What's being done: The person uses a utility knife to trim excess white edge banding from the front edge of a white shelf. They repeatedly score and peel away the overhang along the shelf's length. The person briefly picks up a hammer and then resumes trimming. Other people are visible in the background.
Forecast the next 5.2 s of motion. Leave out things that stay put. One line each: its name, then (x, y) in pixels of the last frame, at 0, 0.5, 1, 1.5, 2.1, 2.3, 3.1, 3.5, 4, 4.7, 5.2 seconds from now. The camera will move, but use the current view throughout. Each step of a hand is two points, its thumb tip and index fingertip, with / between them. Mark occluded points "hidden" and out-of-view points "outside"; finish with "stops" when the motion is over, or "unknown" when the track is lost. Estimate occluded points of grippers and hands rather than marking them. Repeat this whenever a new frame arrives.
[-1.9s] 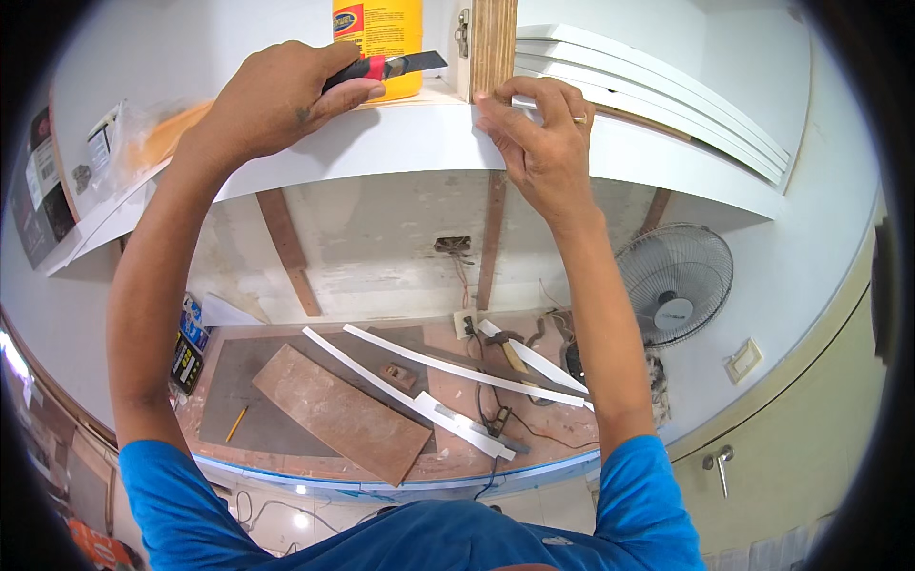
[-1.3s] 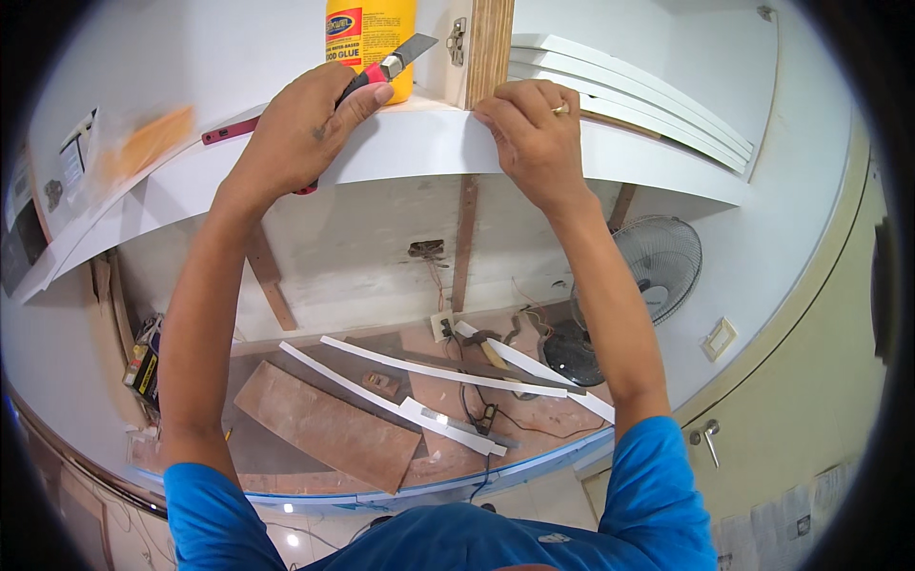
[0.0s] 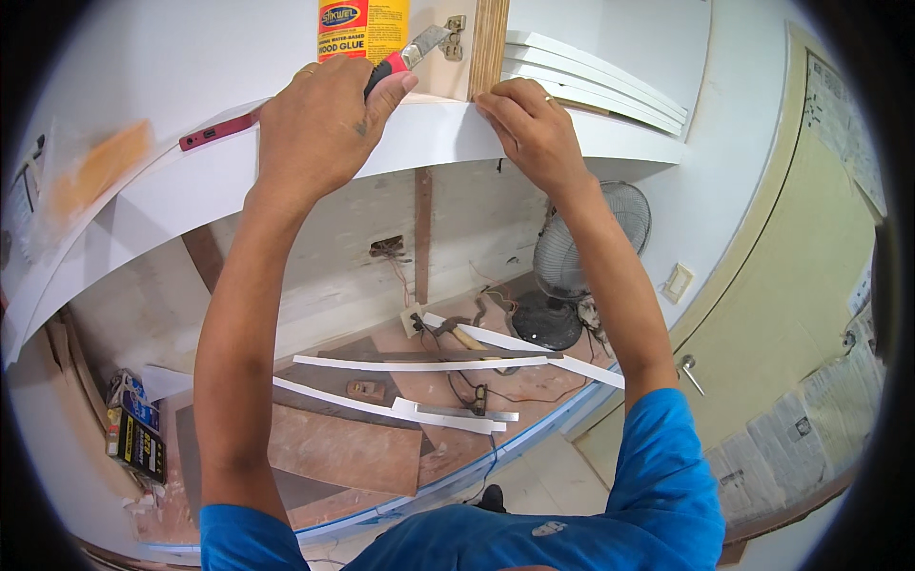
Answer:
red and black utility knife: (382, 73) (383, 75) (381, 72) (383, 74) (368, 71) (357, 50) (592, 214) (555, 231) (438, 154) (408, 120) (412, 121)
left hand: (410, 81)/(357, 100) (408, 81)/(358, 98) (408, 79)/(358, 100) (409, 82)/(357, 101) (399, 77)/(350, 94) (394, 53)/(353, 78) (582, 261)/(593, 227) (546, 258)/(549, 222) (426, 181)/(424, 136) (390, 143)/(394, 101) (392, 141)/(393, 104)
right hand: (489, 113)/(484, 103) (507, 90)/(515, 86) (497, 94)/(506, 94) (490, 113)/(496, 102) (520, 130)/(518, 107) (499, 156)/(494, 140) (606, 215)/(576, 199) (559, 234)/(537, 222) (484, 145)/(435, 170) (457, 102)/(406, 130) (461, 99)/(411, 132)

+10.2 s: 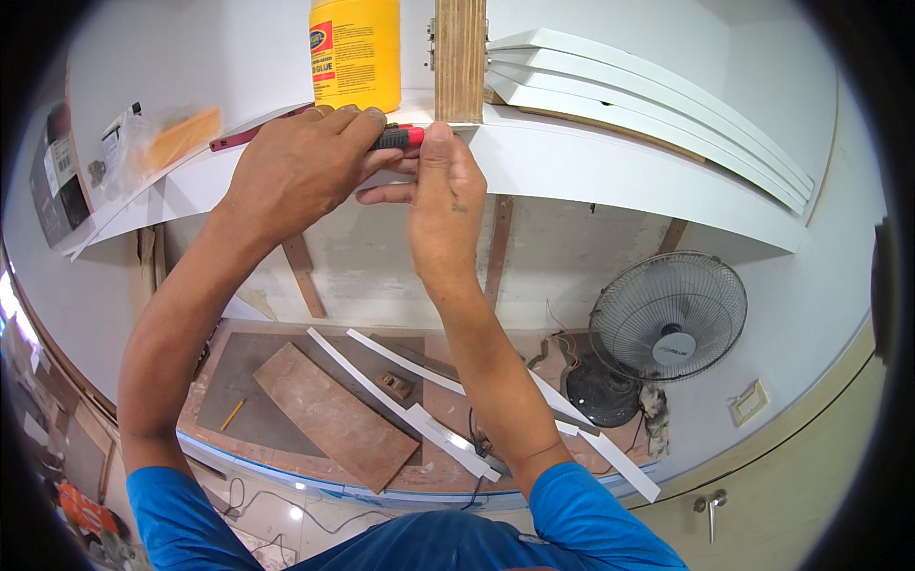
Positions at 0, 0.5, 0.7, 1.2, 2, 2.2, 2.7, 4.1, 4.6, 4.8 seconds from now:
red and black utility knife: (393, 138) (395, 137) (395, 137) (392, 134) (390, 133) (389, 135) (382, 134) (369, 105) stops
left hand: (380, 159)/(361, 135) (385, 159)/(361, 135) (391, 157)/(360, 138) (380, 157)/(353, 136) (378, 159)/(356, 134) (378, 158)/(356, 134) (367, 154)/(343, 135) (380, 118)/(366, 101) stops
right hand: (443, 122)/(395, 140) (447, 118)/(396, 138) (446, 119)/(396, 138) (445, 120)/(393, 138) (441, 117)/(394, 134) (440, 117)/(393, 135) (432, 118)/(383, 135) (356, 179)/(393, 98) (376, 168)/(397, 97) (363, 180)/(391, 98)

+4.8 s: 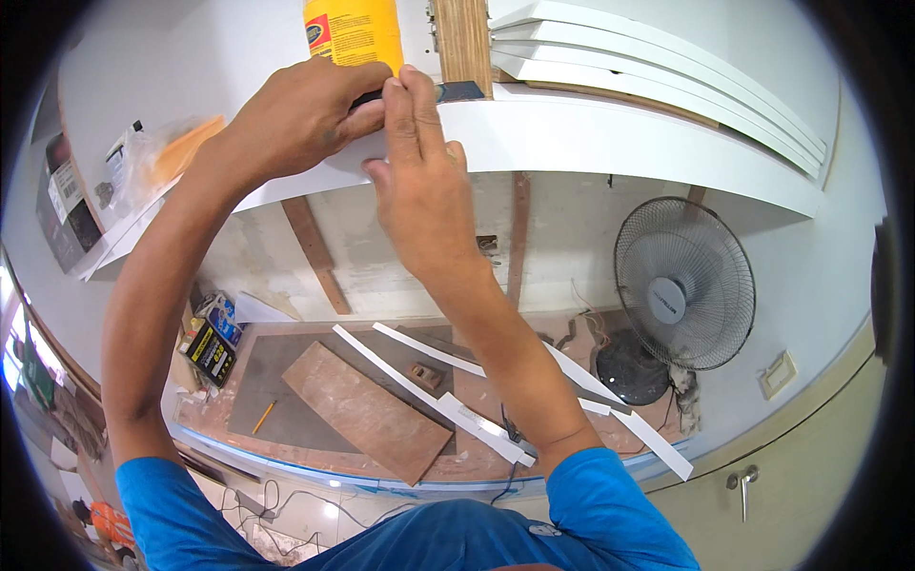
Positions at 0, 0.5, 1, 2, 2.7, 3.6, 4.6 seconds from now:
red and black utility knife: (375, 97) (374, 96) (374, 91) (372, 91) (378, 95) (385, 95) (395, 90)
left hand: (385, 109)/(374, 91) (388, 113)/(371, 93) (390, 108)/(374, 88) (390, 109)/(375, 88) (394, 109)/(374, 94) (395, 112)/(382, 90) (405, 108)/(382, 92)
right hand: (374, 170)/(394, 84) (372, 168)/(393, 82) (374, 164)/(397, 80) (373, 162)/(394, 78) (377, 167)/(399, 81) (382, 164)/(406, 82) (387, 162)/(412, 81)

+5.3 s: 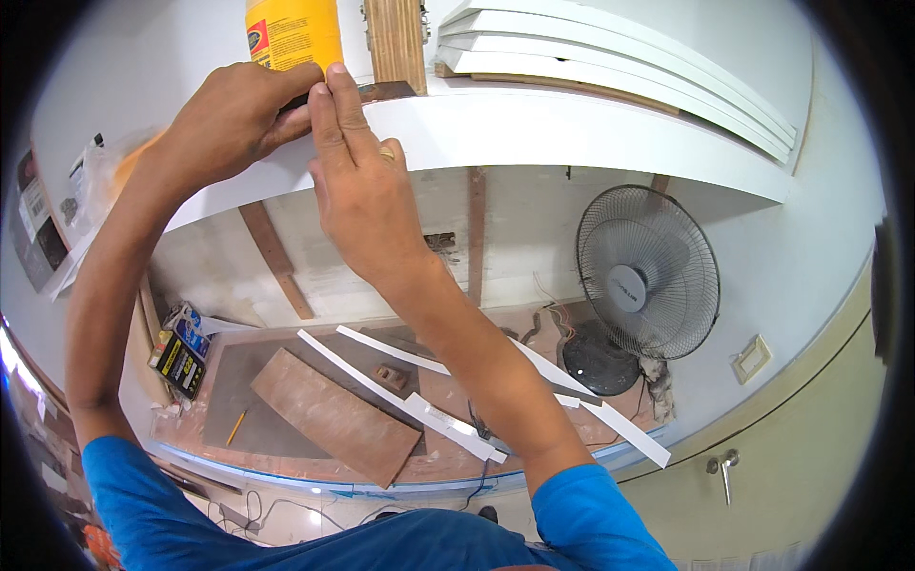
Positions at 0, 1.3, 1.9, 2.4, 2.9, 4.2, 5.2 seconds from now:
red and black utility knife: (305, 98) (290, 72) (287, 64) (305, 58) (310, 58) (310, 60) (299, 148)
left hand: (318, 114)/(313, 86) (298, 79)/(291, 99) (297, 68)/(293, 98) (314, 61)/(306, 92) (319, 63)/(310, 88) (319, 66)/(311, 86) (303, 158)/(298, 131)
right hand: (322, 172)/(324, 92) (429, 136)/(411, 100) (449, 116)/(430, 99) (440, 93)/(447, 85) (431, 91)/(462, 81) (469, 106)/(456, 87) (427, 211)/(433, 188)

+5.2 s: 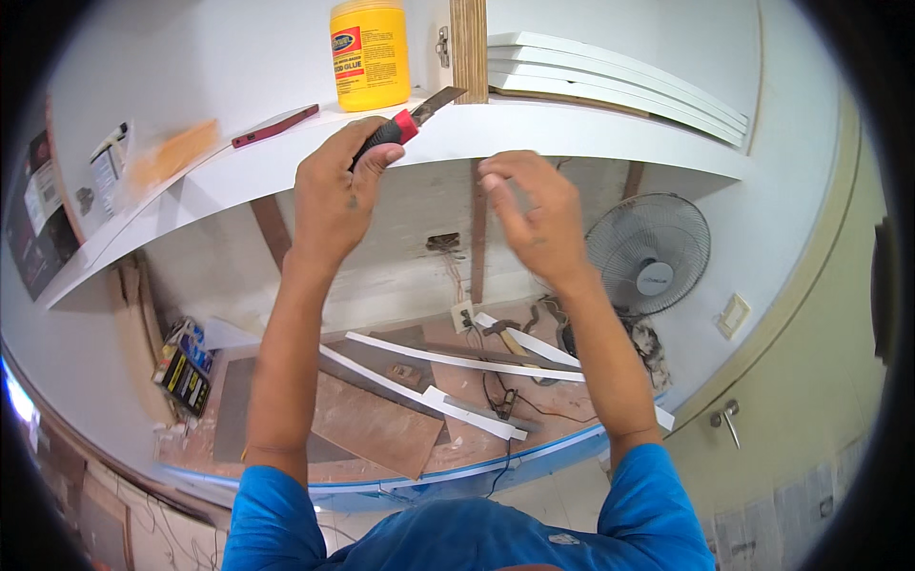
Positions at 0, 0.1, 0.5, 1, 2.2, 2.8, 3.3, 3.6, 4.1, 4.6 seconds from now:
red and black utility knife: (387, 134) (375, 134) (390, 91) (386, 93) (386, 86) (392, 92) (378, 88) (391, 85) (398, 89) (387, 93)
left hand: (398, 141)/(381, 122) (383, 142)/(368, 126) (413, 102)/(372, 92) (409, 107)/(372, 91) (408, 109)/(373, 88) (408, 110)/(375, 90) (401, 105)/(367, 86) (408, 105)/(374, 83) (410, 107)/(377, 85) (403, 114)/(374, 90)
right hand: (491, 182)/(490, 168) (502, 175)/(501, 162) (526, 138)/(528, 118) (520, 143)/(523, 120) (524, 141)/(529, 123) (525, 143)/(529, 127) (525, 143)/(528, 130) (526, 142)/(529, 130) (527, 144)/(530, 134) (530, 145)/(533, 137)

